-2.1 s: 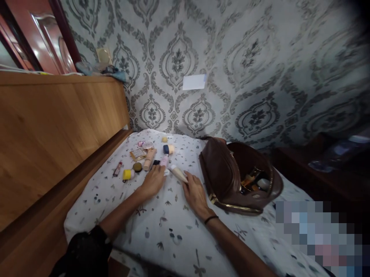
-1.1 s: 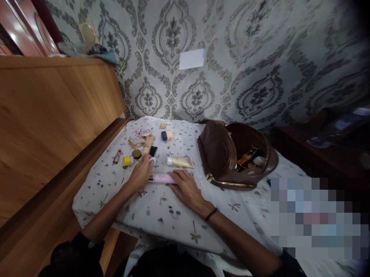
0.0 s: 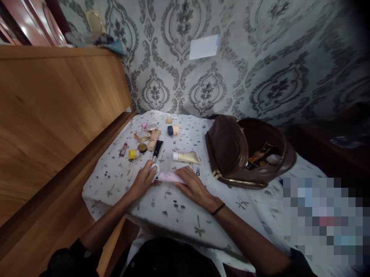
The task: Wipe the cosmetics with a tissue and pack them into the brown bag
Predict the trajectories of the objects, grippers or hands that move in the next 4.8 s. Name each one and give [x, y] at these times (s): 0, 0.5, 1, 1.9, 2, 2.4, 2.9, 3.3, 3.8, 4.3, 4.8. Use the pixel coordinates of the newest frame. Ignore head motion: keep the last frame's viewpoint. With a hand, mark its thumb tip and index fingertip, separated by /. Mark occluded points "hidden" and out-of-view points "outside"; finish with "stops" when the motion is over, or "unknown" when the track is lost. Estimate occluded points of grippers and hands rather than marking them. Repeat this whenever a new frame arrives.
pink cosmetic tube: [170, 178] [170, 174] [175, 172] [170, 184] [169, 184] [150, 185] [160, 188] [144, 188] [161, 188] [145, 186] [160, 185]
white tissue: [155, 168] [154, 166] [163, 164] [164, 177] [163, 174] [180, 186] [136, 186] [174, 189] [139, 186] [143, 185] [146, 184]
left hand: [157, 167]/[157, 170] [154, 158]/[157, 162] [165, 163]/[163, 159] [165, 183]/[169, 176] [164, 178]/[166, 169] [177, 188]/[178, 185] [137, 184]/[138, 183] [169, 186]/[170, 178] [141, 185]/[141, 183] [172, 193]/[173, 180] [147, 188]/[148, 181]
right hand: [175, 181]/[173, 177] [176, 180]/[172, 173] [179, 174]/[172, 172] [175, 189]/[171, 179] [176, 188]/[172, 180] [175, 189]/[175, 185] [172, 191]/[174, 185] [171, 189]/[176, 188] [171, 190]/[171, 183] [172, 187]/[171, 185] [172, 185]/[170, 183]

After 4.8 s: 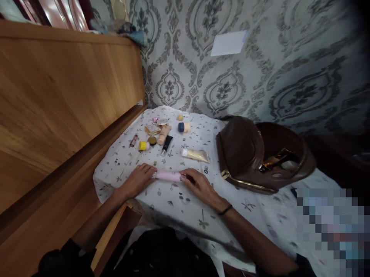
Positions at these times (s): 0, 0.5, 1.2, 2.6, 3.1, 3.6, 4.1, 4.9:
pink cosmetic tube: [169, 177] [172, 173] [173, 171] [219, 165] [235, 189] outside outside [261, 121]
white tissue: [154, 175] [161, 161] [159, 165] [194, 175] [226, 176] [283, 155] hidden hidden
left hand: [155, 178]/[157, 172] [163, 165]/[164, 158] [161, 158]/[160, 162] [205, 176]/[198, 177] [239, 163]/[228, 163] [318, 137]/[290, 146] [279, 132]/[263, 135] [284, 140]/[271, 142]
right hand: [181, 177]/[179, 176] [182, 176]/[181, 173] [182, 176]/[181, 172] [215, 175]/[205, 172] [242, 202]/[236, 201] outside outside [262, 127]/[260, 128]

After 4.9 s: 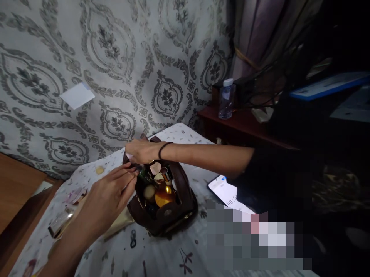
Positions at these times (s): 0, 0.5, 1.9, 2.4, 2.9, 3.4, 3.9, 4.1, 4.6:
pink cosmetic tube: [129, 156] hidden [136, 157] stops
cream tube with white cap: [119, 223] [119, 223] [119, 223] [119, 223] [113, 223] [120, 220] [106, 238] [105, 243] [109, 241]
white tissue: hidden hidden hidden hidden hidden [97, 232] [78, 257] [76, 258] [72, 262]
left hand: [136, 180]/[141, 178] [136, 181]/[140, 177] [91, 223]/[101, 215] outside/[108, 257] [53, 249]/[64, 235] [103, 240]/[105, 222] [67, 243]/[87, 246] [63, 244]/[85, 243] [61, 261]/[82, 239]
right hand: [135, 160]/[136, 161] [143, 165]/[140, 166] [131, 157]/[130, 159] [79, 222]/[81, 224] [111, 238]/[102, 229] [111, 231]/[107, 226] [89, 263]/[88, 250] [84, 265]/[86, 252] [82, 269]/[90, 251]

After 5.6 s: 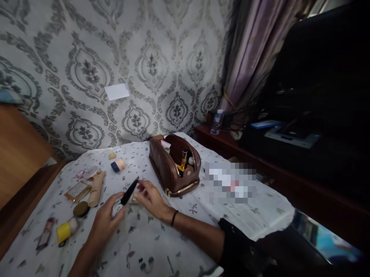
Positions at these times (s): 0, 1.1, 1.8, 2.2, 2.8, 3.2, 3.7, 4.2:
black cosmetic tube: [129, 193] [125, 219] [123, 215] [131, 225] [126, 227] [125, 225] [125, 227] [127, 223]
white tissue: [117, 208] [120, 211] [97, 214] [123, 216] [107, 231] [104, 232] [105, 234] [121, 231]
left hand: [123, 204]/[124, 194] [130, 204]/[125, 192] [98, 195]/[98, 201] [121, 216]/[122, 211] [104, 224]/[107, 227] [101, 226]/[106, 218] [100, 235]/[107, 228] [117, 233]/[124, 222]
right hand: [133, 194]/[135, 184] [127, 212]/[124, 210] [129, 227]/[123, 218] [133, 228]/[130, 219] [135, 228]/[137, 227] [135, 226]/[134, 224] [135, 228]/[135, 227] [132, 224]/[132, 226]

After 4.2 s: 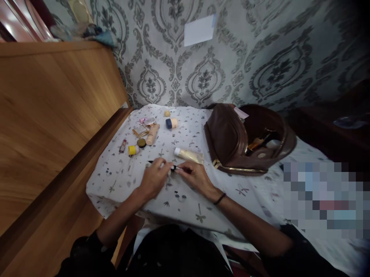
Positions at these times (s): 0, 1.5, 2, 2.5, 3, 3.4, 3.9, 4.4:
black cosmetic tube: [172, 167] [157, 163] [171, 167] [166, 162] [170, 152] [166, 146] [187, 160] [186, 160]
white tissue: [169, 168] [174, 171] [165, 167] [152, 159] [166, 166] [171, 162] [176, 168] [164, 174]
left hand: [166, 168]/[172, 165] [173, 167]/[174, 167] [163, 165]/[166, 162] [150, 153]/[153, 149] [167, 159]/[166, 149] [172, 153]/[168, 149] [178, 174]/[179, 164] [168, 163]/[167, 166]
right hand: [177, 169]/[176, 170] [177, 172]/[175, 172] [177, 169]/[174, 172] [176, 167]/[177, 174] [179, 166]/[178, 168] [173, 172]/[178, 171] [185, 159]/[183, 161] [193, 155]/[187, 150]

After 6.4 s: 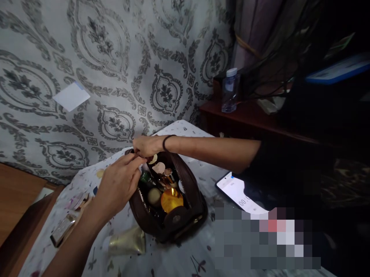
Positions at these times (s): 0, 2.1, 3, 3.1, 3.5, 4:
cream tube with white cap: [127, 242] [127, 242] outside outside outside outside
left hand: [137, 167]/[148, 162] [109, 253]/[117, 234] outside outside outside outside

